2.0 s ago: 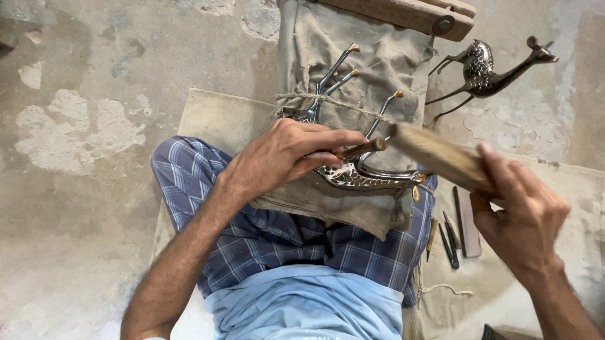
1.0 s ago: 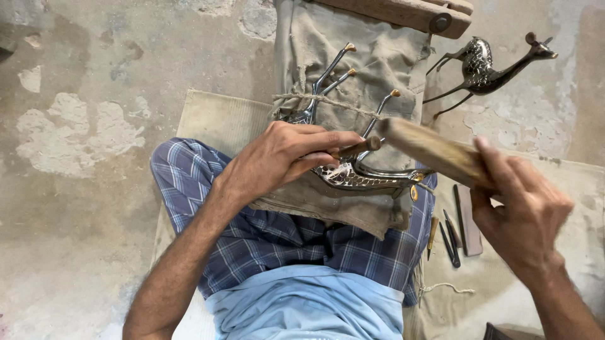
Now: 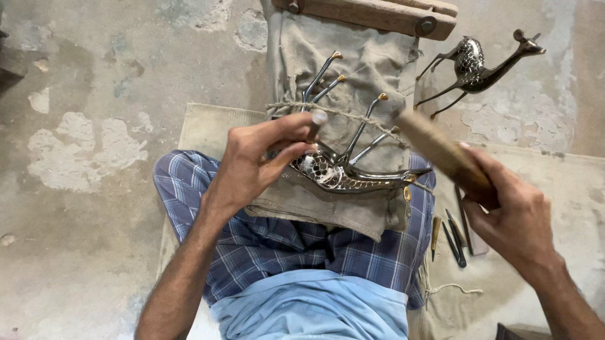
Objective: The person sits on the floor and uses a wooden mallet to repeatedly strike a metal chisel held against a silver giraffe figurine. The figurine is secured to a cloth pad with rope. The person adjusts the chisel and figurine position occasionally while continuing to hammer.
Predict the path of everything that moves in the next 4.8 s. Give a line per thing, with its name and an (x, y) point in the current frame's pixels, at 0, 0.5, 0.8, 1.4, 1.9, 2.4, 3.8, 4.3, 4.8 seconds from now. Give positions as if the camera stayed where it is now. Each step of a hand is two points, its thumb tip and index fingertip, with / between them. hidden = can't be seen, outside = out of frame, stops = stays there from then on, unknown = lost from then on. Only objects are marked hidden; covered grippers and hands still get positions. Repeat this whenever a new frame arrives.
wooden mallet stick: (452, 161) (456, 136) (441, 142) (449, 160) (479, 147) (492, 146) (435, 160) (424, 153) (452, 109)
metal chisel: (313, 130) (351, 135) (358, 144) (359, 143) (359, 141) (360, 141) (356, 139) (325, 126) (329, 127)
left hand: (309, 149)/(318, 117) (337, 155)/(354, 123) (343, 165)/(366, 132) (340, 164)/(363, 133) (339, 163)/(362, 132) (339, 163)/(361, 131) (336, 161)/(357, 128) (324, 151)/(325, 114) (325, 152)/(327, 112)
right hand: (464, 192)/(473, 145) (448, 189)/(481, 139) (450, 189)/(464, 144) (449, 192)/(474, 165) (453, 200)/(476, 155) (454, 193)/(473, 163) (453, 203)/(465, 164) (456, 188)/(445, 143) (488, 145)/(489, 84)

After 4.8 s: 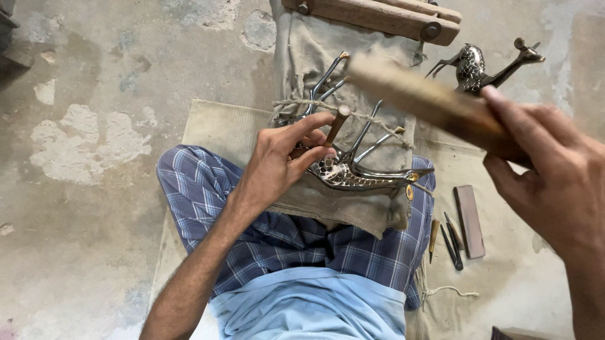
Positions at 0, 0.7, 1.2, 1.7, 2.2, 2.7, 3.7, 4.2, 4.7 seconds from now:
wooden mallet stick: (454, 113) (437, 125) (433, 129) (433, 125) (429, 127) (425, 129) (438, 131) (445, 125) (449, 122)
right hand: (489, 149)/(490, 90) (486, 158)/(480, 100) (485, 154)/(477, 103) (484, 155)/(475, 101) (486, 156)/(473, 103) (482, 158)/(472, 108) (477, 153)/(478, 101) (481, 156)/(486, 101) (481, 154)/(487, 95)

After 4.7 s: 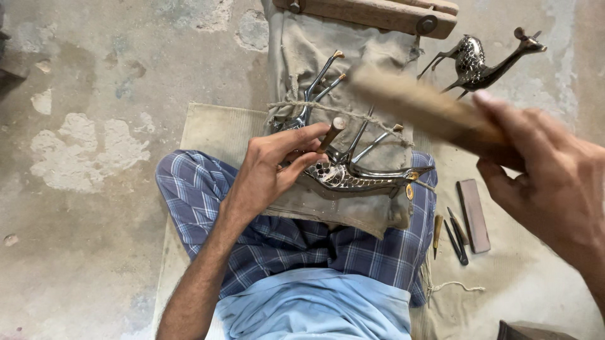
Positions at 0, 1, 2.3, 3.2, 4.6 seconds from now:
wooden mallet stick: (446, 119) (447, 119) (435, 149) (409, 107) (362, 111)
metal chisel: (329, 138) (327, 138) (328, 145) (298, 139) (300, 145)
left hand: (320, 161)/(328, 125) (319, 159)/(324, 125) (318, 161)/(329, 135) (312, 157)/(294, 122) (308, 158)/(297, 131)
right hand: (479, 150)/(484, 90) (476, 153)/(479, 90) (473, 166)/(472, 113) (491, 148)/(457, 75) (465, 129)/(408, 71)

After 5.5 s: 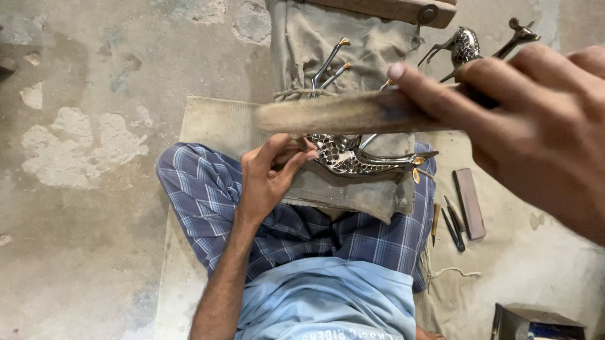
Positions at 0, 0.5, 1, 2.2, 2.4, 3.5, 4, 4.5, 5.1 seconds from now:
wooden mallet stick: (388, 111) (363, 125) (364, 130) (407, 115) (392, 127) (394, 134) (387, 146) (390, 146) (383, 161)
left hand: (308, 154)/(301, 133) (298, 162)/(295, 154) (299, 161)/(290, 146) (311, 160)/(306, 138) (311, 160)/(305, 142) (306, 160)/(303, 148) (301, 162)/(299, 143) (299, 166)/(294, 145) (304, 169)/(303, 149)
right hand: (470, 115)/(410, 70) (439, 128)/(403, 82) (448, 126)/(396, 88) (462, 138)/(433, 89) (475, 142)/(442, 90) (467, 134)/(429, 103) (472, 163)/(428, 129) (472, 140)/(415, 123) (470, 153)/(413, 132)

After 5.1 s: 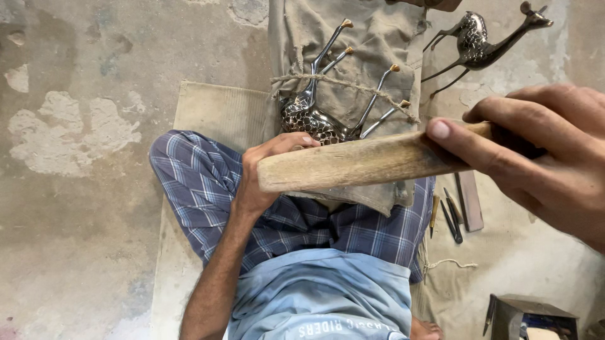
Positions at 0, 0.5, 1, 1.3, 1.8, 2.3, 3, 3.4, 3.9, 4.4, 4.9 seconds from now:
wooden mallet stick: (392, 159) (410, 160) (418, 174) (440, 120) (408, 151) (395, 183) (461, 98) (434, 100) (410, 119) (417, 125) (426, 112)
metal chisel: hidden hidden hidden (294, 147) (297, 152) (300, 158) (328, 94) (348, 108) (350, 113) (350, 113) (345, 117)
left hand: (307, 163)/(306, 142) (303, 163)/(311, 144) (302, 151)/(310, 147) (302, 154)/(298, 135) (300, 160)/(299, 138) (305, 157)/(301, 140) (331, 128)/(325, 80) (344, 135)/(348, 95) (345, 137)/(355, 104) (345, 136)/(352, 104) (335, 139)/(346, 109)
right hand: (487, 153)/(428, 129) (491, 172)/(437, 152) (486, 182)/(445, 152) (489, 162)/(484, 98) (482, 160)/(432, 139) (468, 170)/(426, 138) (465, 156)/(483, 97) (450, 143)/(456, 92) (429, 155)/(429, 105) (432, 154)/(433, 104) (434, 156)/(438, 105)

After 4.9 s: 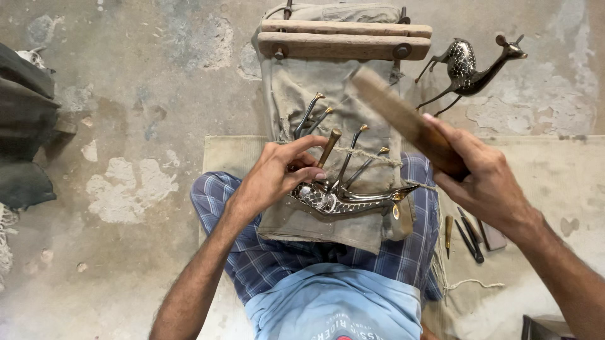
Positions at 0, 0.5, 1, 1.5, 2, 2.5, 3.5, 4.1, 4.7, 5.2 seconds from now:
wooden mallet stick: (418, 130) (411, 147) (416, 155) (419, 160) (443, 125) (417, 145) (424, 153) (431, 156) (421, 169) (419, 167)
metal chisel: (327, 151) (330, 154) (330, 156) (331, 157) (329, 152) (326, 150) (330, 157) (331, 164) (330, 159) (328, 157)
left hand: (320, 173)/(328, 143) (320, 174)/(331, 144) (320, 177)/(332, 148) (323, 180)/(333, 145) (319, 175)/(331, 144) (319, 171)/(329, 141) (318, 177)/(334, 147) (316, 182)/(335, 154) (317, 179)/(332, 149) (318, 179)/(332, 146)
right hand: (433, 173)/(427, 123) (430, 181)/(425, 128) (434, 186)/(428, 138) (441, 189)/(432, 144) (440, 180)/(440, 130) (444, 176)/(437, 127) (436, 198)/(430, 147) (442, 205)/(444, 152) (446, 200)/(443, 153) (446, 198)/(436, 148)

